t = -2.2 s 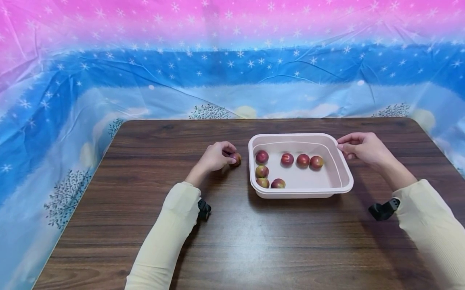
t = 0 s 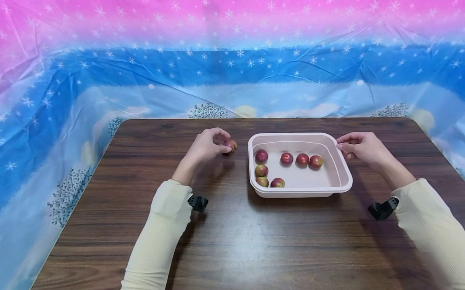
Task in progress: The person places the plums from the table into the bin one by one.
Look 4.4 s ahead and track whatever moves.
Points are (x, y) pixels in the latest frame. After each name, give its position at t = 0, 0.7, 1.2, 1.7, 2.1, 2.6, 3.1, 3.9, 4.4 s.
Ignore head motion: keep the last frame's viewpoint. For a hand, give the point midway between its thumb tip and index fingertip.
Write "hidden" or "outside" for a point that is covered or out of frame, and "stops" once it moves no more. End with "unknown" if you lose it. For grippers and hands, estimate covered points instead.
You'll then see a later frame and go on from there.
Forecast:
red-yellow plum: (230, 147) (239, 137) (250, 133) (263, 140) (267, 153) (273, 157) stops
left hand: (226, 143) (234, 134) (245, 131) (257, 137) (258, 136) (252, 135) (238, 136) (225, 141) (221, 143)

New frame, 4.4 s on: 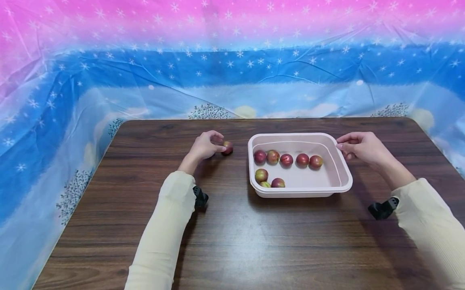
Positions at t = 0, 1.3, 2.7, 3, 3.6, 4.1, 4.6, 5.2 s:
red-yellow plum: (227, 148) (226, 148) (222, 138) (224, 134) (234, 130) (247, 134) (260, 142) (272, 156)
left hand: (221, 144) (223, 145) (220, 136) (221, 132) (230, 128) (243, 132) (255, 139) (258, 144)

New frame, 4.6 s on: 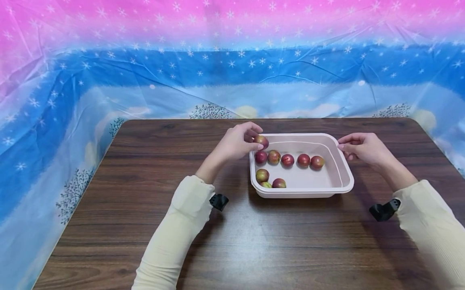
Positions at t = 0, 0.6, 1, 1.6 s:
red-yellow plum: (262, 143) (273, 156) (275, 176) (275, 176)
left hand: (256, 139) (259, 144) (254, 142) (242, 140)

